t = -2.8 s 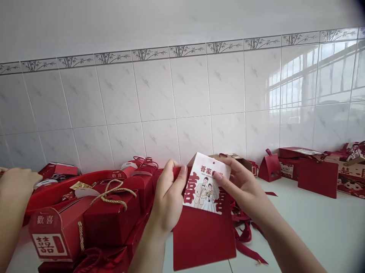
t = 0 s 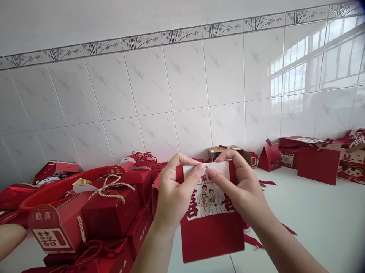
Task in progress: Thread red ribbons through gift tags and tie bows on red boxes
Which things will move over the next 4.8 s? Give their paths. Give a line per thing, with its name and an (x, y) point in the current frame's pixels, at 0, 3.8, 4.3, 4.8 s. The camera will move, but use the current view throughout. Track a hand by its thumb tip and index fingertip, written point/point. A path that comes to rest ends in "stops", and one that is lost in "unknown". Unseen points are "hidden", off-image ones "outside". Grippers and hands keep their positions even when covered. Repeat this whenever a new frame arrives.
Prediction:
plain red gift box: (211, 215) hidden (206, 241) (230, 245)
white wedding couple gift tag: (210, 191) hidden (223, 249) (239, 250)
red ribbon strap with flower end: hidden (228, 181) (244, 217) (237, 203)
right hand: (210, 168)/(218, 166) (235, 170)/(228, 175) (251, 223)/(247, 256) (243, 197)/(236, 223)

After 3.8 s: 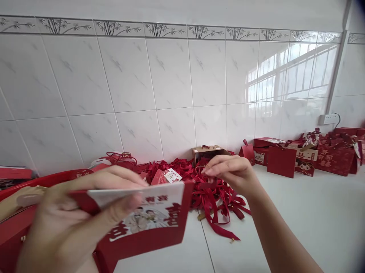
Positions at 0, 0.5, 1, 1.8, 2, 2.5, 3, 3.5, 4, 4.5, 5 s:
plain red gift box: hidden (178, 250) (204, 249) (171, 217) (175, 215) (180, 203) (181, 197) (192, 200) (166, 200) (167, 198) (185, 196)
white wedding couple gift tag: hidden (196, 256) (212, 253) (180, 194) (181, 194) (180, 189) (181, 191) (195, 197) (167, 187) (169, 185) (190, 194)
red ribbon strap with flower end: (206, 182) (218, 218) (213, 204) (203, 194) (199, 190) (196, 191) (194, 188) (203, 200) (170, 173) (180, 171) (222, 165)
right hand: (214, 171)/(207, 176) (224, 223)/(219, 259) (219, 197)/(211, 225) (208, 184)/(202, 195) (206, 181)/(197, 189) (200, 183)/(188, 187) (199, 181)/(202, 179) (205, 208)/(218, 195) (204, 176)/(207, 170) (195, 180)/(198, 187) (233, 149)/(242, 142)

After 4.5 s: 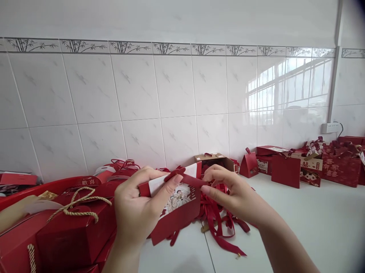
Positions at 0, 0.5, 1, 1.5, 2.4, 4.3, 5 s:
plain red gift box: (176, 206) (192, 205) (192, 200) (191, 202) (197, 203) (204, 241) (265, 150)
white wedding couple gift tag: (177, 193) (197, 202) (197, 196) (195, 200) (201, 202) (195, 232) hidden
red ribbon strap with flower end: (187, 179) (228, 174) (225, 180) (221, 194) (226, 204) (183, 196) hidden
left hand: (175, 176)/(170, 183) (205, 202)/(202, 205) (205, 199)/(201, 200) (208, 201)/(203, 204) (208, 200)/(210, 193) (147, 164)/(137, 159) (147, 167)/(139, 161)
right hand: (201, 188)/(204, 196) (237, 159)/(246, 152) (214, 179)/(215, 174) (209, 194)/(204, 185) (217, 200)/(214, 204) (204, 204)/(204, 204) (225, 157)/(231, 147)

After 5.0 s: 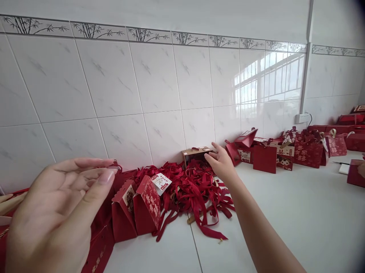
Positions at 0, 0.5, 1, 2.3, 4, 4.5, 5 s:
red floral gift box with Chinese characters: (147, 205) (147, 205) (147, 207) (175, 197) hidden hidden (140, 194)
left hand: (111, 170)/(101, 163) (133, 171)/(126, 172) (146, 192)/(140, 177) (166, 170)/(159, 176) unknown
right hand: (206, 152)/(213, 141) (197, 168)/(197, 159) (191, 173)/(192, 163) (181, 167)/(184, 154) (224, 192)/(224, 188) (235, 183)/(235, 182) (235, 182)/(234, 183)

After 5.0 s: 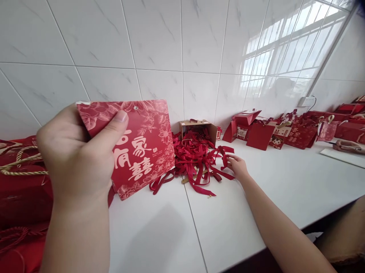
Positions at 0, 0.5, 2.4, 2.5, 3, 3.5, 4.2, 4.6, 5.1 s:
red floral gift box with Chinese characters: (134, 146) (128, 151) (170, 184) (176, 182) (146, 159) (163, 154) (176, 152) (182, 146) (171, 155)
red ribbon strap with flower end: hidden (227, 163) (178, 149) (178, 146) (235, 160) (184, 142) (190, 156) (140, 133) (130, 127)
left hand: (127, 120)/(114, 120) (122, 117)/(111, 120) (175, 180)/(179, 178) (176, 176)/(179, 170) (151, 127)/(152, 132) (168, 137)/(175, 130) (176, 141)/(177, 123) (158, 127)/(163, 120) (139, 115)/(104, 98)
right hand: (227, 153)/(225, 154) (228, 155)/(226, 156) (202, 142)/(183, 155) (200, 140)/(182, 152) (254, 125)/(262, 123) (197, 138)/(183, 143) (186, 126)/(196, 120) (189, 118)/(202, 122) (175, 155)/(187, 145)

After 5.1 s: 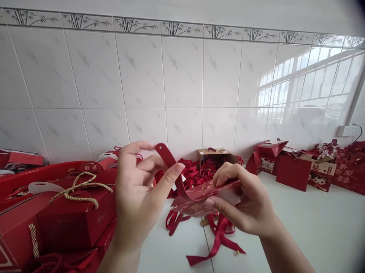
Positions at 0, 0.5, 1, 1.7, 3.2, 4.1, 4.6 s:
red floral gift box with Chinese characters: (205, 199) (209, 201) (219, 196) (223, 195) (223, 193) (204, 208) (200, 217)
red ribbon strap with flower end: (176, 173) (189, 192) (190, 204) (196, 229) (208, 251) (191, 176) (189, 167)
left hand: (183, 163)/(160, 149) (189, 180)/(203, 175) (203, 196)/(211, 197) (212, 219)/(206, 187) (220, 224)/(237, 233) (198, 179)/(193, 165) (195, 165)/(194, 168)
right hand: (208, 199)/(221, 191) (211, 204)/(226, 197) (217, 205)/(234, 199) (227, 218)/(241, 216) (239, 226)/(223, 212) (203, 182)/(201, 181) (198, 179)/(196, 177)

